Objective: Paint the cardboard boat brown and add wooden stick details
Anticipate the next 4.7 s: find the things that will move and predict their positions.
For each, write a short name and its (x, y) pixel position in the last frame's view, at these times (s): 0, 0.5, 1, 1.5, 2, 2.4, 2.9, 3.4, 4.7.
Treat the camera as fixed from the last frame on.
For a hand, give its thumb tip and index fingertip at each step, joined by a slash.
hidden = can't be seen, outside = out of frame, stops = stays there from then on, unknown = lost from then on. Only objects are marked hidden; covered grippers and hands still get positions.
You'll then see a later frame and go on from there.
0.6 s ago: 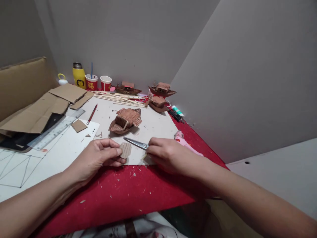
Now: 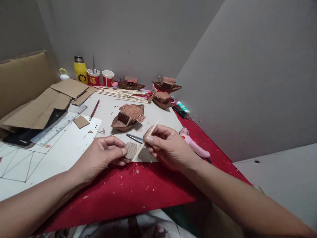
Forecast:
short wooden stick: (145, 141) (142, 137) (140, 137) (140, 137) (139, 136) (140, 139) (142, 138) (145, 139) (149, 140)
left hand: (132, 149)/(127, 151) (133, 153)/(127, 153) (134, 153)/(127, 153) (135, 156)/(125, 153) (134, 155)/(125, 152) (135, 158)/(126, 154) (137, 158)/(130, 161) (138, 158)/(131, 161) (133, 145)/(135, 156)
right hand: (144, 138)/(147, 140) (140, 133)/(143, 136) (138, 133)/(141, 135) (137, 134)/(142, 138) (135, 138)/(137, 140) (130, 151)/(133, 151) (131, 150)/(132, 150) (134, 149)/(134, 151) (142, 140)/(145, 140)

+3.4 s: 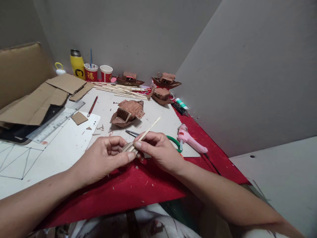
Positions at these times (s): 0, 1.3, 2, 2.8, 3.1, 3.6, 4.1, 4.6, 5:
oval cardboard piece: (130, 150) (130, 148) (130, 153) (128, 146) (121, 144) (120, 146) (131, 145) (118, 167) (126, 154)
short wooden stick: (145, 134) (149, 135) (148, 138) (148, 134) (146, 134) (148, 134) (152, 128) (132, 140) (140, 127)
left hand: (138, 154)/(131, 157) (133, 140)/(134, 152) (133, 145)/(130, 165) (133, 150)/(133, 152) (123, 146)/(129, 142) (120, 149)/(129, 143) (117, 133)/(121, 132) (130, 155)/(126, 153) (127, 143)/(123, 149)
right hand: (134, 144)/(134, 147) (142, 135)/(144, 136) (140, 140)/(142, 143) (141, 139)/(140, 137) (148, 131)/(143, 131) (145, 133)/(142, 135) (152, 124)/(149, 128) (131, 141)/(127, 141) (138, 128)/(133, 136)

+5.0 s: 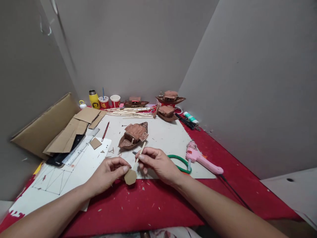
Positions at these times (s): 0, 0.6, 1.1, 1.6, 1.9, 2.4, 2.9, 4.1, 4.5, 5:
oval cardboard piece: (130, 177) (143, 170) (145, 164) (148, 157) (147, 156) (145, 159) (143, 158) hidden hidden hidden
short wooden stick: (140, 153) (141, 151) (138, 147) (138, 146) (137, 145) (136, 146) (136, 146) (134, 142) stops
left hand: (131, 167)/(130, 171) (134, 140)/(134, 140) (132, 145)/(132, 140) (131, 145)/(132, 138) (130, 145)/(132, 138) (131, 145)/(133, 140) (131, 143)/(134, 138) (136, 144)/(135, 139) (135, 142)/(135, 140) (134, 142)/(134, 140)
right hand: (138, 155)/(136, 161) (136, 148)/(141, 155) (135, 147)/(137, 152) (135, 144)/(136, 146) (136, 143)/(133, 145) (135, 147)/(131, 146) (134, 148)/(133, 145) (138, 145)/(140, 145) (138, 145)/(137, 143) (137, 144)/(134, 142)

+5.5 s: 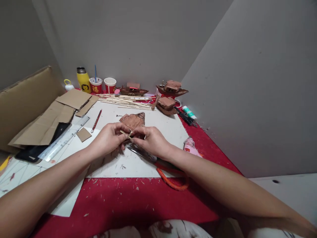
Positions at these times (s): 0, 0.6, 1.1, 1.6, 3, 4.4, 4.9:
oval cardboard piece: hidden hidden hidden (169, 144) hidden (164, 140) (164, 140)
short wooden stick: (127, 136) (127, 136) (130, 137) (159, 128) hidden (155, 130) (155, 130)
red paper cup of brown paint: (96, 85) (96, 85) (96, 85) (96, 85) (96, 85) (97, 82) (92, 76)
blue paintbrush: (96, 73) (96, 73) (96, 73) (96, 73) (96, 73) (102, 74) (88, 57)
left hand: (130, 136)/(131, 135) (127, 135)/(129, 132) (127, 132)/(129, 129) (112, 113)/(111, 111) (117, 125)/(118, 125) (99, 83)/(94, 80) (97, 80)/(85, 66)
right hand: (132, 139)/(129, 138) (130, 138)/(128, 139) (131, 138)/(128, 139) (158, 130)/(155, 127) (146, 128)/(139, 118) (187, 143)/(181, 132) (181, 115)/(172, 113)

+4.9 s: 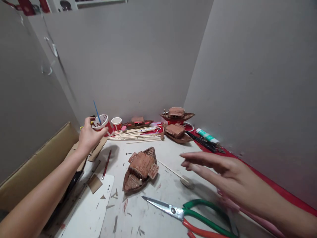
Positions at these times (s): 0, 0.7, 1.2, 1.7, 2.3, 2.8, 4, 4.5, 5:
red paper cup of brown paint: (102, 126) (149, 236) outside (139, 228) (138, 221) (108, 171) (117, 149) stops
blue paintbrush: (98, 113) outside outside (188, 231) (172, 207) (174, 184) (168, 193) (172, 189) (187, 195)
left hand: (105, 129)/(96, 120) outside/(148, 203) outside/(147, 212) outside/(137, 202) outside/(136, 197) (112, 170)/(103, 159) (123, 154)/(114, 140) (120, 169)/(123, 172) (124, 176)/(126, 177)
right hand: (188, 164)/(180, 157) outside outside (196, 213)/(194, 223) (184, 191)/(180, 198) (191, 176)/(185, 178) (184, 182)/(180, 186) (180, 188)/(177, 183) (202, 190)/(199, 189)

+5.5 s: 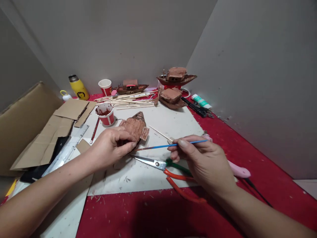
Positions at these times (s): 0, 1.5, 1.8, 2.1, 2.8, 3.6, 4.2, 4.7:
brown cardboard boat: (134, 131) (131, 135) (131, 135) (131, 136) (130, 136) (140, 130) (139, 132) (133, 134)
blue paintbrush: (168, 145) (172, 159) (172, 168) (164, 165) (181, 173) (169, 162) (177, 156) (155, 133)
left hand: (136, 144)/(140, 147) (117, 145)/(118, 145) (116, 146)/(118, 145) (116, 146)/(117, 143) (112, 143)/(113, 140) (130, 150)/(137, 150) (107, 131)/(105, 125) (115, 138)/(115, 136)
right hand: (178, 140)/(175, 145) (177, 163)/(174, 160) (179, 171)/(174, 169) (171, 170)/(162, 167) (186, 177)/(181, 175) (173, 167)/(165, 165) (177, 157)/(172, 155) (154, 135)/(152, 136)

